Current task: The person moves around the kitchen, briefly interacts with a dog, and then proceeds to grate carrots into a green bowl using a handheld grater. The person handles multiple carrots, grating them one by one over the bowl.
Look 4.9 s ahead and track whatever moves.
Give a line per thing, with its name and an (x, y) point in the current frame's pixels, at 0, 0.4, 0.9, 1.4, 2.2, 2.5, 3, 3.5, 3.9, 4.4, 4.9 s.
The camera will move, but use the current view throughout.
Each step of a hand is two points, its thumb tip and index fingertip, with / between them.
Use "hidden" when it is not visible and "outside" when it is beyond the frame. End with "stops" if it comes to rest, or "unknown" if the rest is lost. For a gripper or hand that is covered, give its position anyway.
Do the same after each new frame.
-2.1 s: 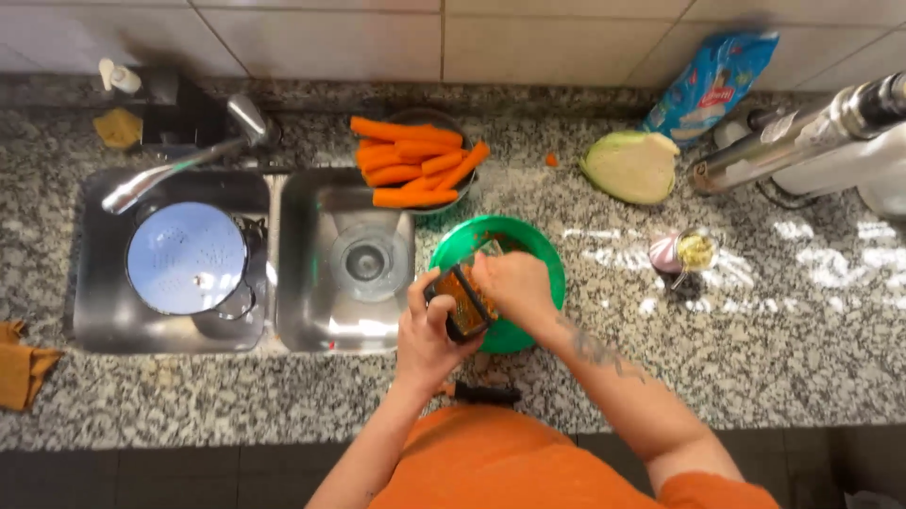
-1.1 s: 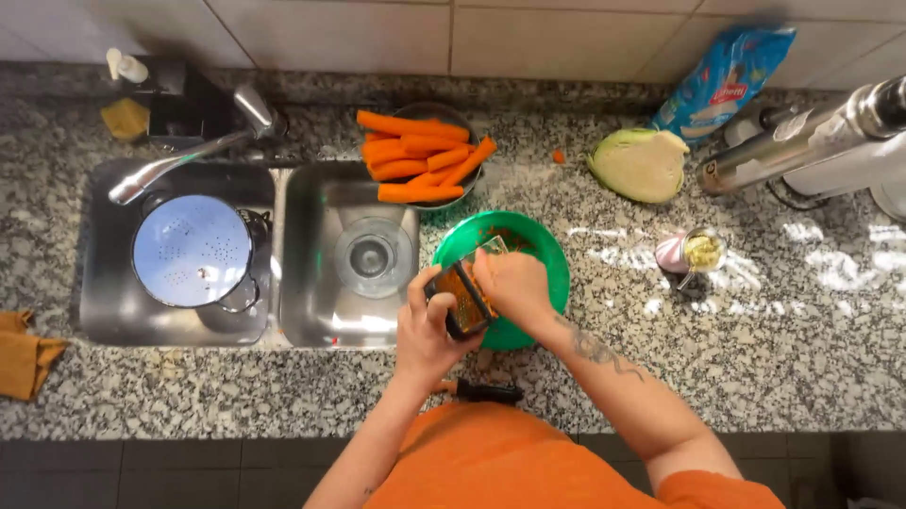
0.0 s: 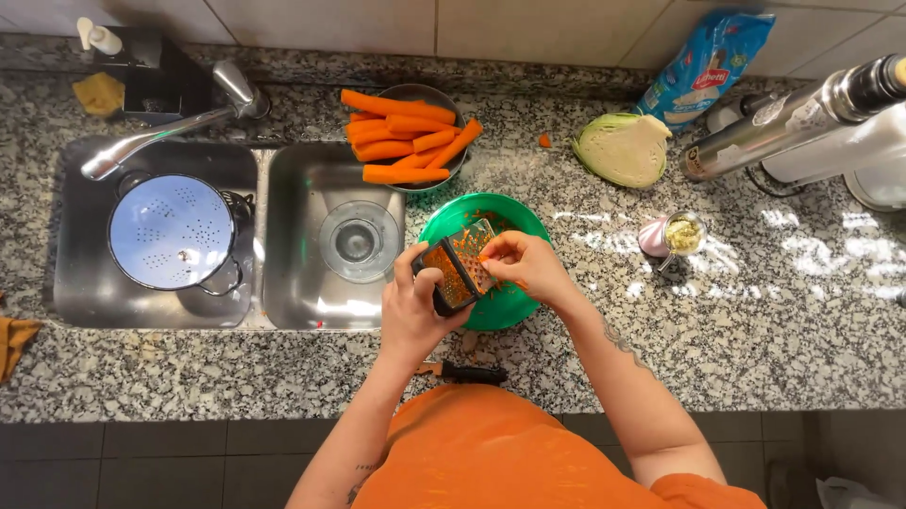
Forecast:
small carrot stub: (486, 263) (489, 237) (493, 206) (497, 176) (406, 235) stops
small carrot end piece: (544, 140) (539, 153) (535, 165) (505, 165) (388, 197) stops
slender peeled carrot: (454, 146) (454, 146) (454, 146) (454, 146) (452, 145) (473, 160) (495, 270) (493, 246) (492, 248) (500, 241) (500, 238)
right hand: (485, 269)/(485, 254) (548, 147)/(543, 143) (543, 173)/(538, 169) (503, 173)/(498, 170) (450, 146)/(456, 115) (475, 159)/(479, 151) (480, 248)/(503, 262) (490, 234)/(505, 252) (482, 238)/(500, 252) (487, 234)/(503, 248) (487, 224)/(500, 234)

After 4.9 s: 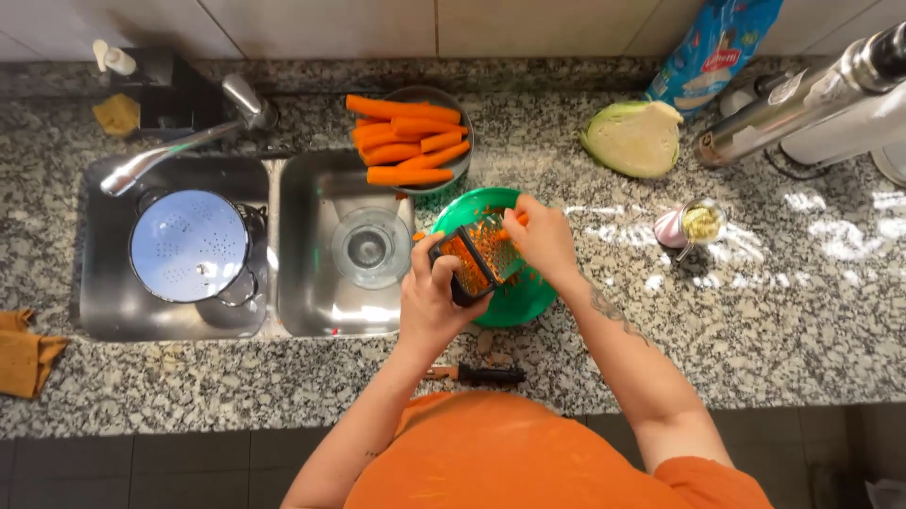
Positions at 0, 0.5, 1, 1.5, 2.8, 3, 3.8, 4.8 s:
slender peeled carrot: (511, 228) (508, 233) (519, 230) (507, 228) (500, 241) (504, 240) (516, 227) (492, 221)
right hand: (497, 213)/(512, 223) (509, 239)/(518, 227) (506, 234)/(514, 222) (486, 213)/(499, 226) (491, 224)/(510, 231) (498, 221)/(515, 227) (510, 213)/(520, 223) (485, 201)/(500, 210)

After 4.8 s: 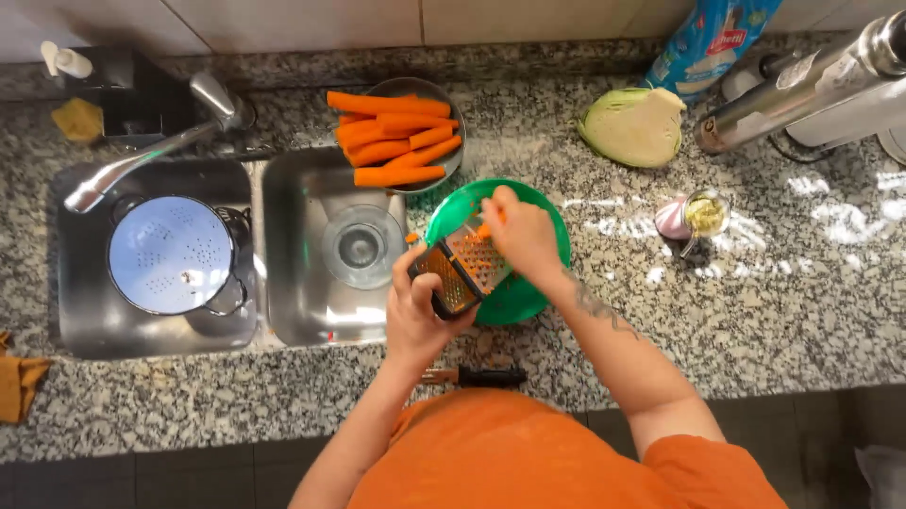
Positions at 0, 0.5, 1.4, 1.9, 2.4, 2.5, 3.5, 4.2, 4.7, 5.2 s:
metal box grater with black top: (457, 270) (459, 271) (465, 260) (462, 267) (465, 265) (466, 258) (471, 263) (471, 255) (472, 265) (471, 266)
slender peeled carrot: (488, 228) (484, 245) (499, 230) (480, 247) (482, 236) hidden hidden (506, 213) (497, 248) (489, 253)
left hand: (471, 302)/(435, 292) (477, 300)/(440, 292) (481, 295)/(446, 283) (480, 298)/(446, 285) (486, 295)/(454, 281) stops
right hand: (480, 211)/(496, 220) (475, 225)/(493, 232) (494, 221)/(501, 218) (485, 229)/(478, 220) (490, 219)/(486, 213) (490, 216)/(487, 211) (492, 222)/(501, 215) (491, 231)/(517, 235) (498, 239)/(517, 248) (488, 238)/(503, 254)

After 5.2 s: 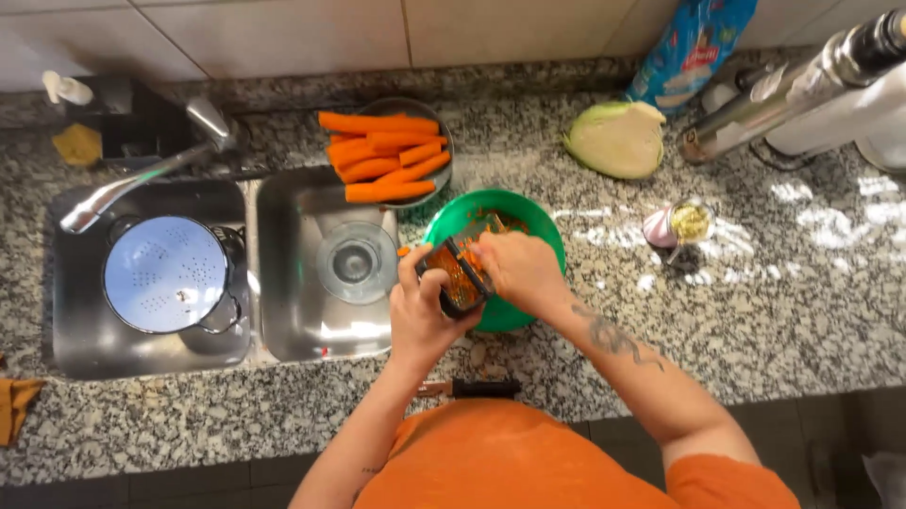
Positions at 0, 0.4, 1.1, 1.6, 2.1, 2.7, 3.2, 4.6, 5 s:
slender peeled carrot: (477, 259) hidden hidden hidden (491, 253) (493, 250) (496, 248) (501, 227) (351, 234)
right hand: (476, 244)/(492, 259) (483, 234)/(499, 249) (469, 250)/(485, 252) (475, 244)/(496, 254) (487, 241)/(505, 256) (489, 259)/(492, 244) (488, 263)/(487, 239) (483, 247)/(490, 224) (403, 149)/(417, 143)

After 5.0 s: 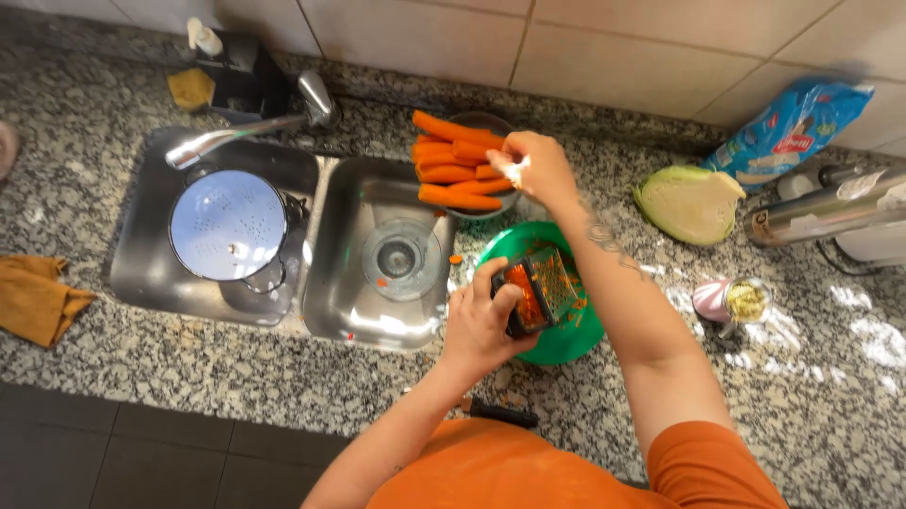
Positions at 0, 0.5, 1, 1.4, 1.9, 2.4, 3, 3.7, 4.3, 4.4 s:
short thick peeled carrot: (478, 151) (495, 143) (575, 289) (581, 267) (561, 275) (576, 256) (555, 279) (563, 277) (561, 274) (570, 276)
right hand: (490, 165)/(504, 163) (497, 166)/(504, 138) (583, 271)/(596, 275) (573, 258)/(587, 260) (558, 265)/(573, 267) (569, 258)/(586, 252) (573, 282)/(580, 278) (567, 286)/(574, 286) (566, 280)/(574, 282) (566, 277)/(578, 279)

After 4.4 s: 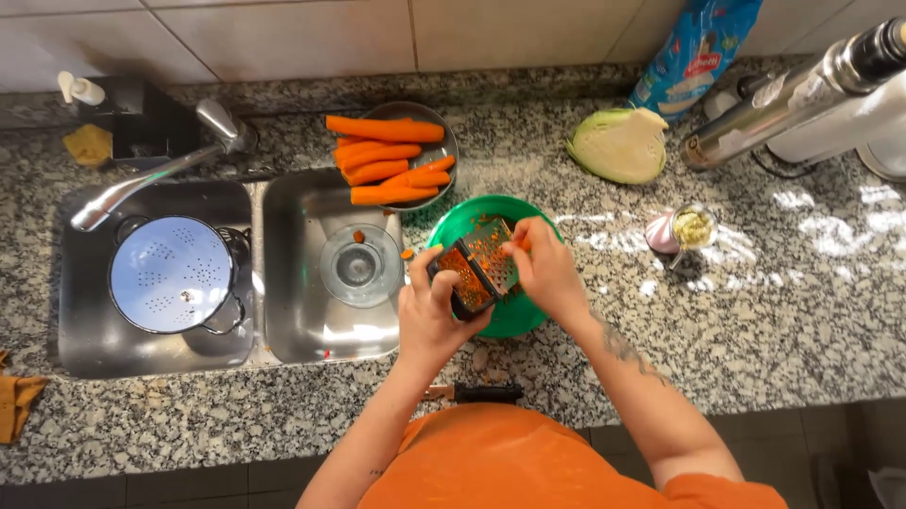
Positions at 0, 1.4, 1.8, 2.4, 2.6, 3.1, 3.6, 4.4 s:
short thick peeled carrot: (515, 246) (513, 226) (505, 237) (503, 274) (510, 246) (512, 232) (495, 230) (485, 250)
right hand: (506, 248)/(518, 247) (492, 218)/(507, 219) (493, 232)/(508, 233) (485, 253)/(500, 255) (493, 241)/(507, 245) (488, 227)/(504, 231) (475, 234)/(489, 237) (488, 222)/(505, 228)

